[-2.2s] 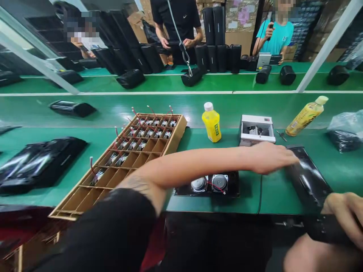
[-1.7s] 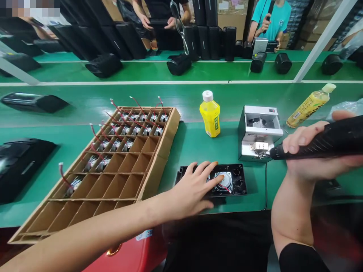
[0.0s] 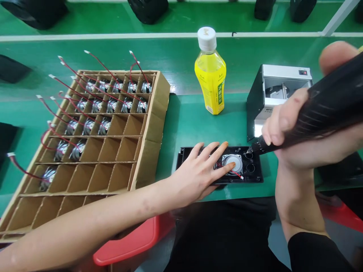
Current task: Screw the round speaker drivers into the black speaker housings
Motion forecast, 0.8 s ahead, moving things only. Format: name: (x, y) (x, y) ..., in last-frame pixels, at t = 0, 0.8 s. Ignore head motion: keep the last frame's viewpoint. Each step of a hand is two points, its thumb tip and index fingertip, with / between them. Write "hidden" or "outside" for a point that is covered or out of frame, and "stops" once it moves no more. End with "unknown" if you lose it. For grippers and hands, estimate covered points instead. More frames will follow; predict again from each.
black electric screwdriver: (320, 106) (300, 88)

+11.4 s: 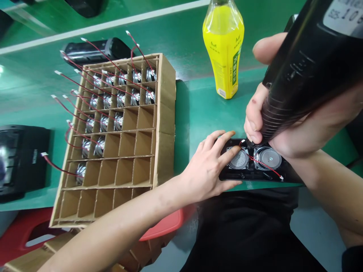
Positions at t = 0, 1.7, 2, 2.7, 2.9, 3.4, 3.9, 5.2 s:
black housing with two drivers: (255, 160) (263, 162) (268, 163) (265, 162) (264, 162) (265, 162) (260, 160) (256, 159)
left hand: (242, 183)/(240, 149) (258, 163)/(255, 160) (261, 169)/(258, 169) (262, 172)/(260, 173) (260, 170)/(258, 171) (266, 178)/(265, 170) (250, 185)/(239, 147) (244, 182)/(241, 147)

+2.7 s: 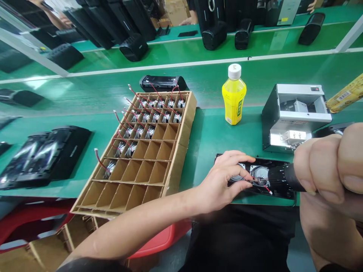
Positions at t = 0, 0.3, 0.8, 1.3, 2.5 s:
black electric screwdriver: (318, 172) (316, 171) (311, 173) (301, 127) hidden
left hand: (252, 184)/(251, 184) (251, 183)/(250, 183) (255, 189)/(254, 182) (243, 197)/(237, 164) (239, 196)/(239, 165)

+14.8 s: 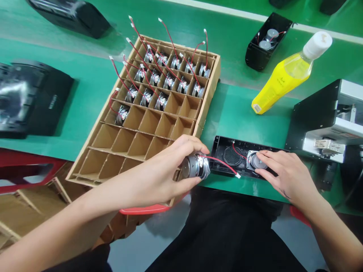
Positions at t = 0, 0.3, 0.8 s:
left hand: (202, 172)/(200, 152) (200, 173)/(205, 152) (196, 172)/(208, 156)

